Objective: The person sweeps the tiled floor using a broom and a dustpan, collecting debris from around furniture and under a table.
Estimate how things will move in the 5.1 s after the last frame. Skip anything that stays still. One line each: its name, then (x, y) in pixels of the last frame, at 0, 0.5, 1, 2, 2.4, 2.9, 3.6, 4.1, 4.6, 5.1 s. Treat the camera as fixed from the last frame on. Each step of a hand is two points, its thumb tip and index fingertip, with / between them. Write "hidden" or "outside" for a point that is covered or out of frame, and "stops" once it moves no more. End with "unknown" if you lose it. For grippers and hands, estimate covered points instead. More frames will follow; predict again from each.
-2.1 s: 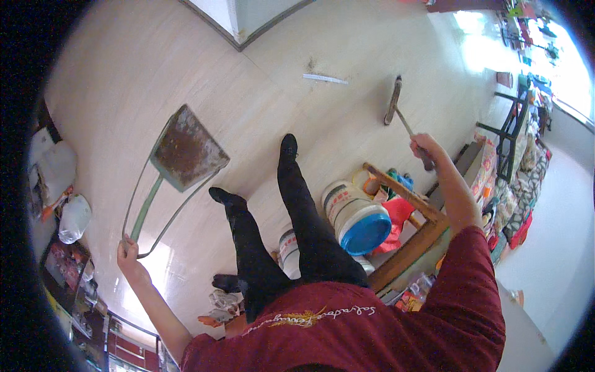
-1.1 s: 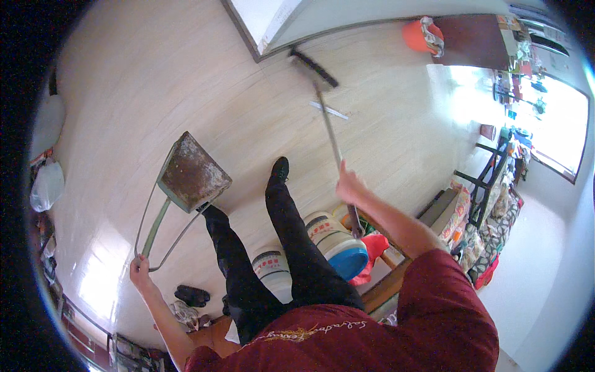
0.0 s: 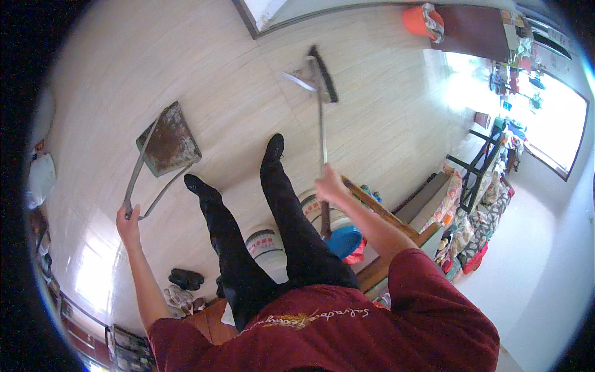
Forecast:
long-handled broom: (323, 126) (313, 153) (292, 165) (313, 142) (241, 163) (250, 226) (156, 166) (200, 205) (179, 151) (159, 229)
long-handled metal dustpan: (167, 144) (158, 159) (144, 172) (147, 170) (153, 164) (140, 174) (125, 176) (124, 176) (128, 178) (116, 200)
white paper strip: (299, 81) (215, 113) (82, 143) stops
left hand: (136, 207)/(131, 206) (132, 211)/(127, 212) (127, 209)/(126, 211) (130, 206)/(123, 200) (125, 199)/(120, 195) (135, 205)/(130, 206) (134, 206)/(129, 206) (136, 206)/(130, 205) (133, 207)/(130, 208) (109, 276)/(110, 275)
right hand: (319, 182)/(322, 173) (333, 227)/(339, 204) (291, 193)/(297, 199) (316, 157)/(320, 164) (257, 216)/(262, 191) (260, 258)/(260, 258) (178, 191)/(184, 204) (220, 219)/(224, 227) (211, 185)/(209, 188) (173, 249)/(171, 247)

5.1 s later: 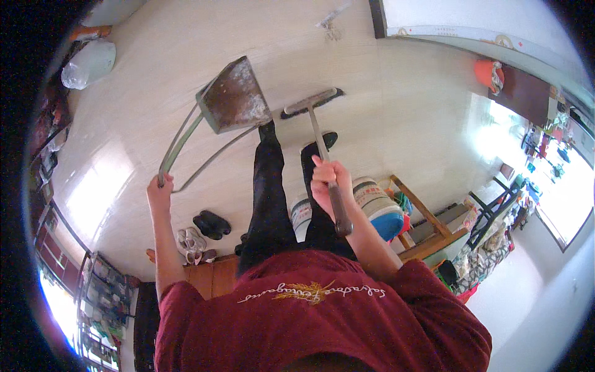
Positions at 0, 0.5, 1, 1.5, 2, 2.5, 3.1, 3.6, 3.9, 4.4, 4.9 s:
long-handled broom: (318, 138) (358, 55) (416, 42) (412, 26) (370, 31) (412, 17) (340, 29) (388, 38) (335, 31) (326, 17) (306, 14)
long-handled metal dustpan: (231, 100) (204, 129) (255, 58) (284, 15) (277, 12) (272, 12) (262, 9) (244, 18) (234, 18) (226, 23) (203, 41)
white paper strip: (333, 15) outside outside outside outside (264, 6) (254, 4) (241, 8) (233, 7) (222, 15) (192, 36)
left hand: (169, 180)/(169, 179) (168, 178)/(165, 179) (238, 84)/(225, 95) (298, 9)/(274, 17) (294, 10)/(269, 20) (278, 17)/(257, 29) (283, 14)/(261, 25) (245, 17)/(224, 29) (239, 20)/(217, 29) (224, 32)/(208, 42) (198, 45)/(186, 61)
right hand: (326, 161)/(320, 158) (375, 87)/(366, 82) (435, 71)/(432, 65) (423, 45)/(423, 45) (421, 72)/(405, 66) (437, 37)/(432, 39) (377, 51)/(364, 49) (414, 66)/(409, 61) (347, 57)/(346, 54) (383, 54)/(371, 49) (316, 38)/(318, 38)

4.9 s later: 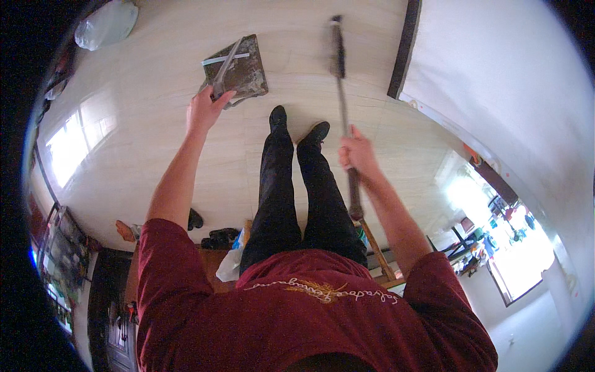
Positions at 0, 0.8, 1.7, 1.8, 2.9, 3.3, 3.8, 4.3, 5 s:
long-handled broom: (343, 107) (411, 77) (416, 22) (427, 21) (353, 16) outside outside outside outside
long-handled metal dustpan: (234, 72) (237, 78) (236, 76) (236, 76) (235, 74) (241, 68) (236, 59) stops
white paper strip: (224, 59) (223, 72) (220, 70) (220, 70) (219, 69) (222, 66) stops
left hand: (233, 92)/(215, 99) (208, 109)/(201, 121) (220, 136)/(191, 117) (219, 137)/(191, 117) (219, 145)/(192, 117) (228, 127)/(196, 110) (425, 38)/(410, 32) outside outside
right hand: (343, 140)/(343, 136) (423, 102)/(423, 105) (461, 74)/(451, 62) (467, 69)/(458, 58) (377, 67)/(378, 49) (475, 27)/(469, 14) outside outside outside

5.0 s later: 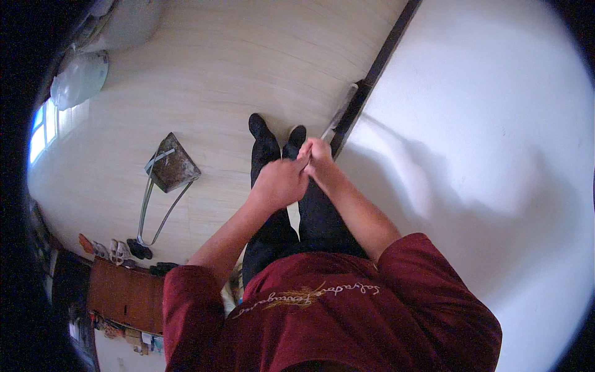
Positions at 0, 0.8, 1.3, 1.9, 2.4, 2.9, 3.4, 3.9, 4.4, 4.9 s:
long-handled broom: (329, 128) (268, 65) (366, 24) outside outside outside outside outside hidden outside
left hand: (294, 173)/(302, 155) (197, 153)/(203, 136) (344, 4)/(335, 8) outside outside (250, 43)/(236, 52) outside unknown
right hand: (305, 139)/(307, 144) (232, 94)/(230, 98) (330, 25)/(329, 26) outside outside (236, 36)/(236, 42) outside outside unknown

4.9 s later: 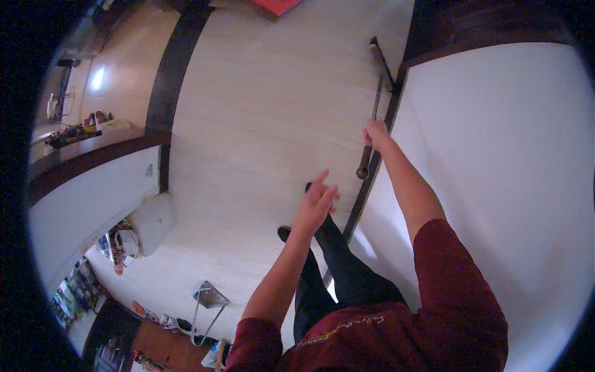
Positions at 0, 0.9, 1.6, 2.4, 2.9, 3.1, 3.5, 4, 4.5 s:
long-handled broom: (377, 102) (296, 128) (335, 51) (243, 46) (255, 140) (244, 162) (206, 51) (164, 83) (209, 122)
left hand: (332, 190)/(326, 177) (262, 292)/(264, 291) (295, 255)/(298, 253) (315, 270)/(317, 267) (314, 272)/(317, 268) (293, 279)/(296, 274) (311, 280)/(314, 277) (305, 264)/(309, 261) (304, 272)/(307, 267)
right hand: (366, 122)/(366, 126) (333, 172)/(331, 156) (332, 75)/(338, 66) (254, 60)/(255, 58) (290, 165)/(279, 146) (285, 178)/(278, 161) (217, 58)/(218, 52) (173, 91)/(174, 87) (244, 122)/(234, 113)

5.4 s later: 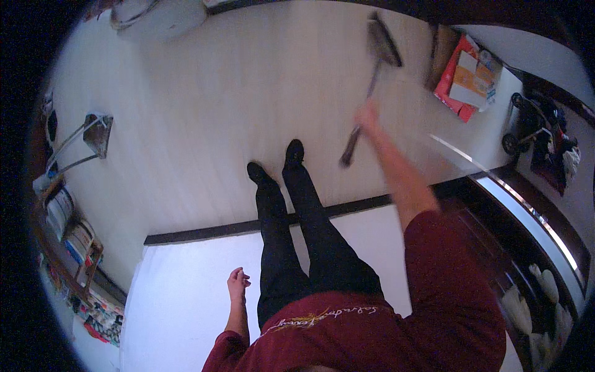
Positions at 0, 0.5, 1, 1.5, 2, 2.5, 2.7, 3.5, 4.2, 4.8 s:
long-handled broom: (373, 86) (333, 152) (343, 141) (178, 163) (241, 76) (199, 140) (219, 152) (93, 161) (85, 76) (70, 147)
long-handled metal dustpan: (97, 135) (97, 135) (97, 135) (97, 135) (97, 135) (97, 135) (97, 135) (97, 135) (97, 135) (95, 90)
white paper strip: (98, 120) (98, 120) (98, 120) (98, 120) (98, 120) (98, 120) (98, 120) (98, 120) (98, 120) (97, 70)
left hand: (241, 271)/(243, 268) (225, 263)/(226, 259) (197, 261)/(198, 256) (183, 276)/(185, 272) (193, 279)/(196, 276) (178, 272)/(181, 269) (166, 278)/(171, 275) (105, 290)/(110, 286) unknown
right hand: (359, 113)/(363, 108) (347, 197)/(350, 178) (340, 148)/(339, 154) (182, 192)/(196, 174) (248, 84)/(249, 83) (213, 178)/(221, 156) (242, 210)/(255, 186) (94, 197)/(98, 193) (83, 98)/(82, 98) (64, 200)/(82, 188)

